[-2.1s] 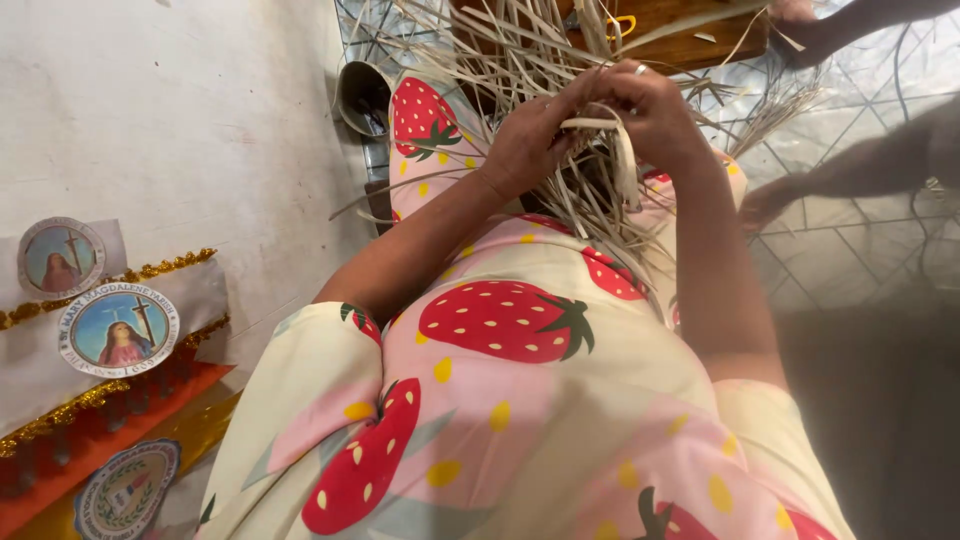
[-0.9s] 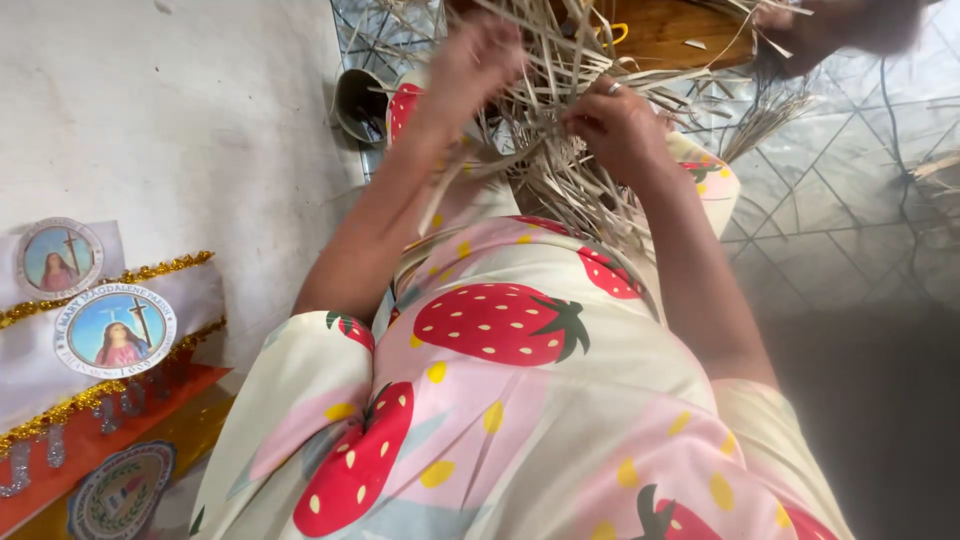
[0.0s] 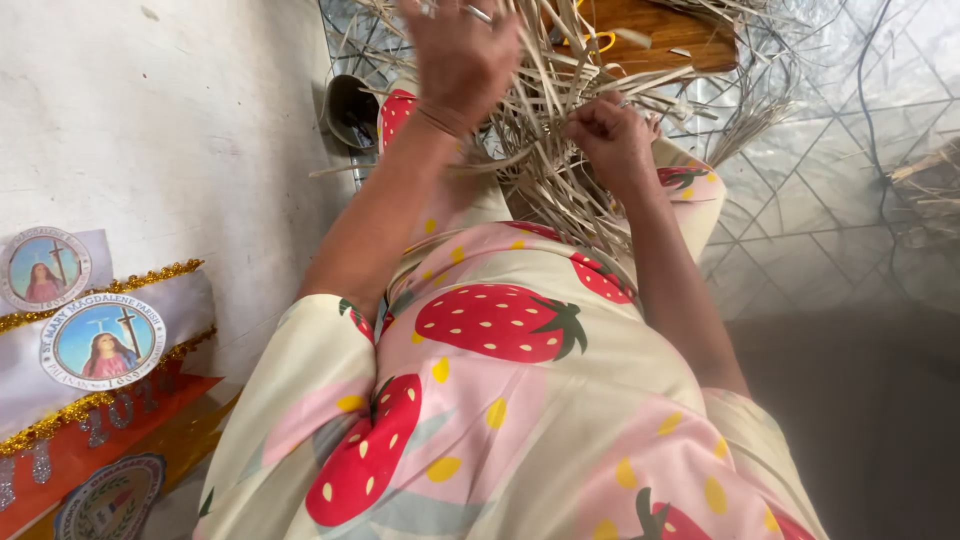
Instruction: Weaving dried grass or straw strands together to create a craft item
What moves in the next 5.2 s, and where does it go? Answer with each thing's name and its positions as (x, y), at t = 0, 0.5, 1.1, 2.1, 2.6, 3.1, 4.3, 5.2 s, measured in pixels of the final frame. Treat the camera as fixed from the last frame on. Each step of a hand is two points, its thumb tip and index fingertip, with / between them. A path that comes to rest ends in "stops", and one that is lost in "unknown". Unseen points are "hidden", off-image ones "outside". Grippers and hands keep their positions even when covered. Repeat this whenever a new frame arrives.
partly woven straw craft: (558, 138) (550, 134) (568, 125) (590, 142) (590, 142) (590, 142) (559, 151) (577, 146)
right hand: (565, 128)/(570, 127) (558, 128)/(552, 122) (552, 139)/(548, 136) (824, 351)/(798, 313) unknown

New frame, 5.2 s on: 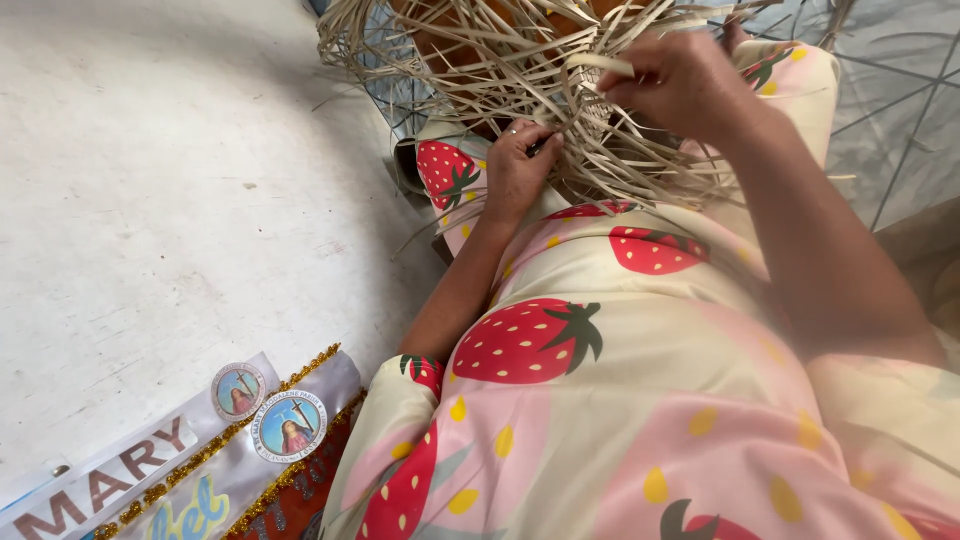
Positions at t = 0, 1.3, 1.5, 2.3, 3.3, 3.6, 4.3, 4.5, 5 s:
partly woven straw craft: (590, 112) (581, 111) (583, 102) (575, 114) (572, 124) (577, 118) (575, 140) (581, 125) (574, 119)
left hand: (560, 136)/(562, 132) (553, 142)/(553, 133) (557, 145)/(547, 148) (553, 134)/(557, 126) (561, 147)/(554, 146) (557, 139)/(557, 131) (557, 147)/(550, 142) (560, 133)/(553, 129) (564, 125)/(564, 121)
right hand: (609, 96)/(606, 85) (570, 162)/(567, 151) (554, 139)/(547, 134) (578, 157)/(567, 151) (560, 126)/(566, 123) (594, 149)/(578, 148) (531, 122)/(533, 135) (548, 48)/(530, 60) (572, 115)/(575, 110)

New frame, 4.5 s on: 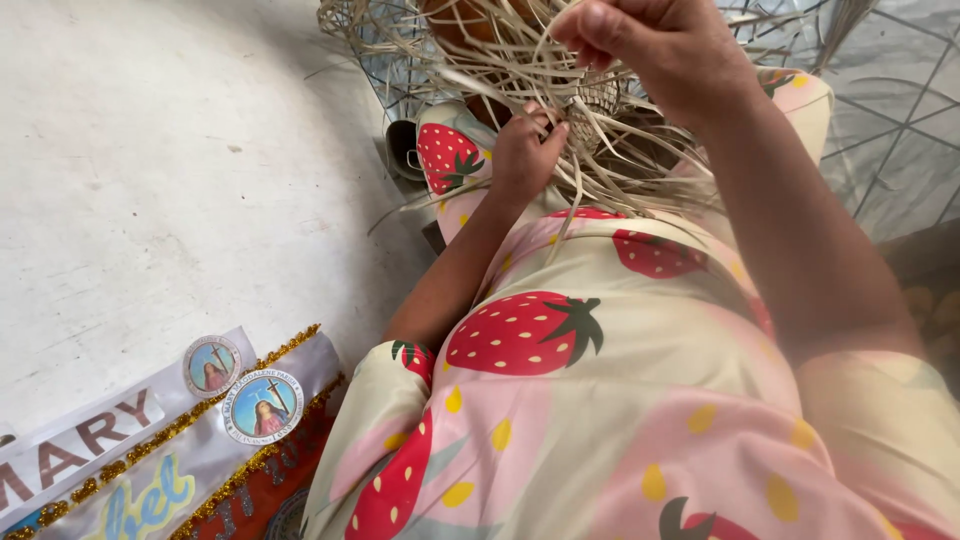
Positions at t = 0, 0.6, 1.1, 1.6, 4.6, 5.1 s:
partly woven straw craft: (593, 120) (583, 113) (590, 115) (576, 128) (591, 90) (591, 90)
left hand: (566, 127)/(558, 122) (571, 119)/(572, 115) (575, 122)/(572, 122) (565, 132)/(553, 137) (647, 27)/outside outside
right hand: (580, 33)/(558, 44) (583, 109)/(587, 104) (590, 153)/(592, 142) (582, 80)/(592, 36) (733, 120)/(733, 123) (751, 99)/(742, 111)

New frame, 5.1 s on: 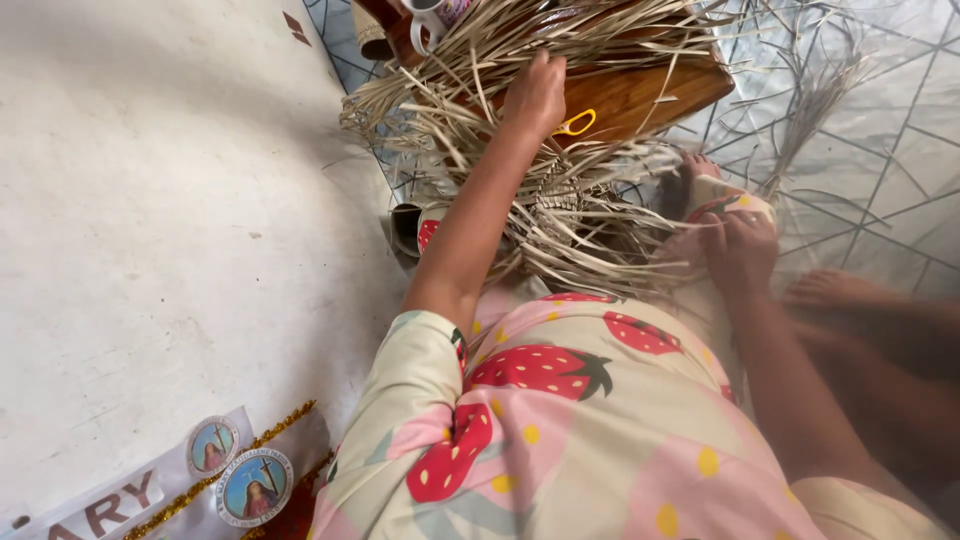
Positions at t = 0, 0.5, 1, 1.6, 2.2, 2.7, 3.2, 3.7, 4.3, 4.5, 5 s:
bundle of loose straw strands: (518, 45) (542, 30) (554, 21) (553, 25) (561, 47) (519, 37) (399, 38) (420, 55) (479, 77) (439, 98) (425, 132)
left hand: (555, 93)/(561, 72) (575, 81)/(569, 11) (577, 70)/outside (578, 76)/(581, 6) (574, 58)/(586, 39) (551, 28)/(555, 24) (435, 2)/outside outside outside (416, 15)/(421, 27) (406, 57)/(427, 71)
right hand: (709, 216)/(703, 224) (711, 205)/(727, 232) (713, 204)/(726, 228) (716, 207)/(729, 232) (722, 206)/(733, 232) (732, 151)/(735, 158) outside outside (657, 25)/(690, 59) (717, 99)/(715, 92) (639, 224)/(632, 251)

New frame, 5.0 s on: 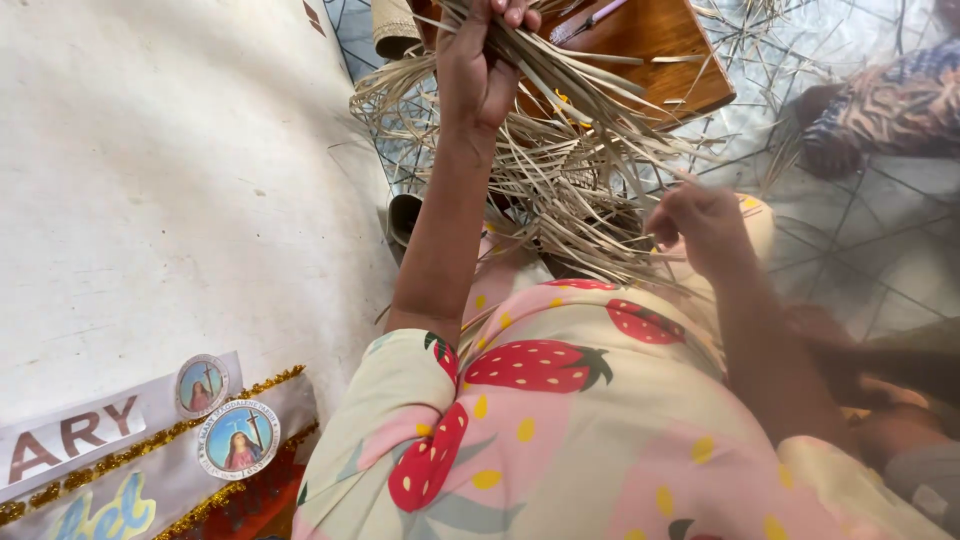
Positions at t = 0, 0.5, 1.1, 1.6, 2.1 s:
bundle of loose straw strands: (513, 42) (501, 65) (521, 18) outside (520, 15)
single straw strand: (638, 177) (630, 172) (714, 111) (715, 109) (772, 160)
left hand: outside/(499, 11) (450, 15)/(467, 20) unknown
right hand: (669, 189)/(658, 219) (639, 212)/(655, 238) (737, 229)/(749, 250) (747, 241)/(752, 258) (894, 306)/(896, 299)

